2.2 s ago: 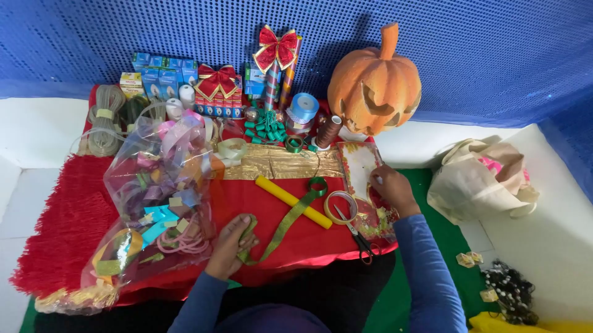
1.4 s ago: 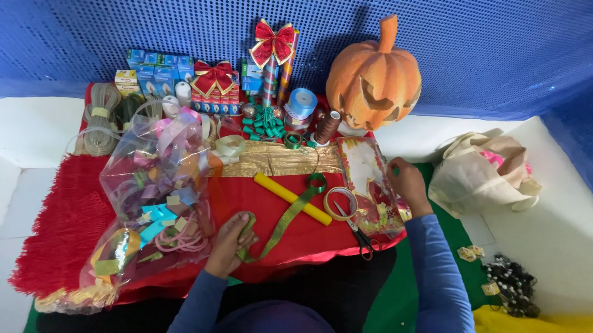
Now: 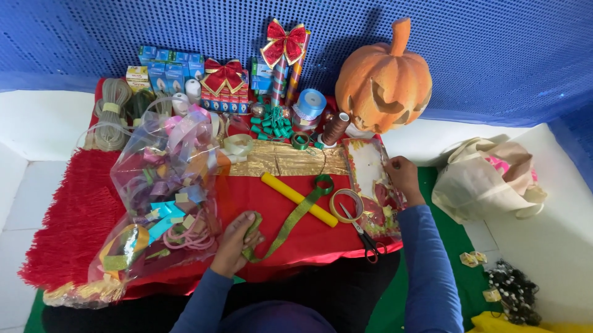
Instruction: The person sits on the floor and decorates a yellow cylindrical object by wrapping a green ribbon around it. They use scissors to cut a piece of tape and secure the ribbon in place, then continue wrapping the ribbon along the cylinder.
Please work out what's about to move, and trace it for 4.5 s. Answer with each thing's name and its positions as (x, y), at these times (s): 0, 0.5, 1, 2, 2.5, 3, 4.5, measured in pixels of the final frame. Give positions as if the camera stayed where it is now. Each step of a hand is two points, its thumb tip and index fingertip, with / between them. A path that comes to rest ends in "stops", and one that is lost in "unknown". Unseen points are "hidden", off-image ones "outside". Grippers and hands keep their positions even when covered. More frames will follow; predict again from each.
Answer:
right hand: (387, 163)/(388, 165) (403, 178)/(405, 176) (392, 213)/(393, 211) (401, 173)/(400, 173) (387, 187)/(386, 192) (392, 187)/(395, 186) (390, 211)/(396, 216)

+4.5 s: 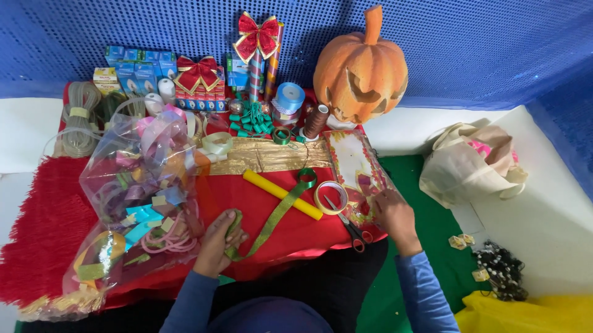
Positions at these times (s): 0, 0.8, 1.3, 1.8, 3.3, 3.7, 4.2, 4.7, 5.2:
right hand: (373, 200)/(380, 205) (361, 176)/(363, 174) (358, 171)/(362, 171) (376, 169)/(378, 167) (382, 187)/(379, 180) (367, 171)/(366, 165) (365, 162)/(365, 159) (366, 160)/(368, 161) (373, 170)/(374, 177)

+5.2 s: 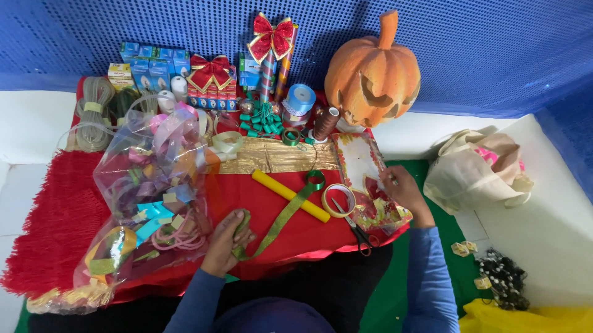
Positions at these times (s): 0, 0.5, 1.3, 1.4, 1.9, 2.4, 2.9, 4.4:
right hand: (382, 174)/(382, 181) (381, 195)/(378, 198) (367, 160)/(366, 157) (366, 158)/(366, 157) (369, 156)/(365, 154) (363, 156)/(365, 156) (372, 152)/(373, 151) (362, 162)/(359, 157)

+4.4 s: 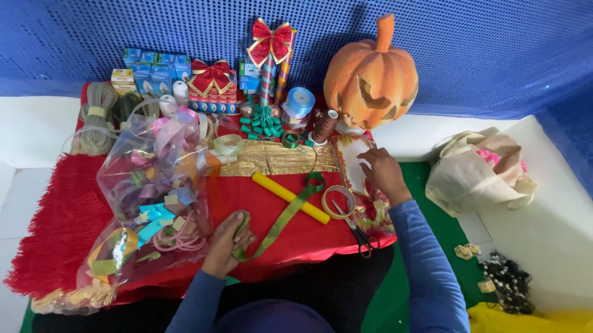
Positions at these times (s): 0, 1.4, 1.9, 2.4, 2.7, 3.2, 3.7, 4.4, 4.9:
green glitter ribbon strip: (272, 234) (272, 235) (272, 233) (267, 234) (273, 237) (268, 250) (300, 264) (319, 264) (319, 254)
left hand: (243, 214)/(244, 221) (241, 216)/(242, 223) (242, 212)/(244, 219) (238, 213)/(241, 216) (253, 216)/(258, 215) (263, 223)/(265, 225) (281, 280)/(285, 273) (242, 290)/(248, 278) (233, 288)/(239, 263)
right hand: (362, 164)/(358, 159) (370, 149)/(368, 151) (384, 198)/(389, 196) (383, 205)/(382, 202) (352, 220)/(350, 213) (264, 234)/(266, 224) (351, 235)/(350, 232) (425, 234)/(413, 235) (404, 225)/(408, 230)

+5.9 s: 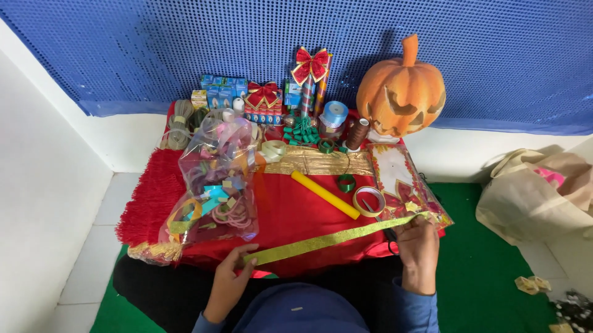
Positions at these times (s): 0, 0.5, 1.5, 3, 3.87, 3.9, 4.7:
green glitter ribbon strip: (332, 240) (338, 246) (319, 252) (318, 240) stops
yellow cylindrical candle: (325, 194) (325, 194) (300, 213) (309, 266) (308, 270) stops
left hand: (255, 260)/(258, 246) (262, 266)/(263, 248) (278, 235)/(274, 220) (316, 248)/(322, 235) (308, 240)/(318, 241) stops
right hand: (415, 219)/(418, 224) (344, 214)/(346, 194) (324, 235)/(321, 236) (324, 248)/(324, 235) (327, 253)/(324, 239) (327, 253)/(323, 240) (323, 249)/(327, 240)

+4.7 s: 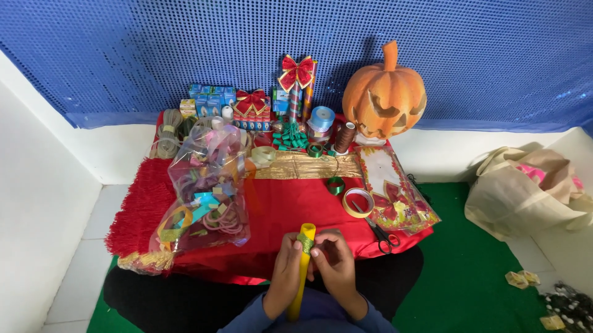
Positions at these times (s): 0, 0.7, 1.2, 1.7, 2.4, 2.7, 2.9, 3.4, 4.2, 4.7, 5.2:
green glitter ribbon strip: (305, 242) (307, 242) (304, 243) (307, 243) (306, 241) (306, 245) (306, 245) (315, 267) hidden hidden hidden
yellow cylindrical candle: (300, 272) (300, 272) (298, 272) (300, 271) (299, 272) (298, 274) (297, 274) (304, 284) (330, 295) stops
roll of yellowish tape: (358, 203) (358, 203) (358, 203) (358, 203) (358, 203) (358, 202) (357, 199) (312, 223) (316, 246) (315, 249) (314, 252)
left hand: (298, 242)/(306, 246) (300, 240)/(305, 243) (299, 241)/(303, 242) (303, 240)/(307, 241) (304, 241)/(298, 243) (304, 246)/(298, 241) (304, 245)/(301, 241) (315, 265)/(314, 255) (335, 304)/(331, 285) stops
right hand: (313, 250)/(316, 241) (314, 248)/(315, 245) (314, 250)/(309, 243) (315, 251)/(312, 243) (336, 213)/(341, 203) (343, 213)/(349, 201) (349, 212)/(350, 206) (313, 252)/(315, 245) (340, 240)/(334, 234) (338, 241)/(337, 244) (340, 248)/(339, 255)

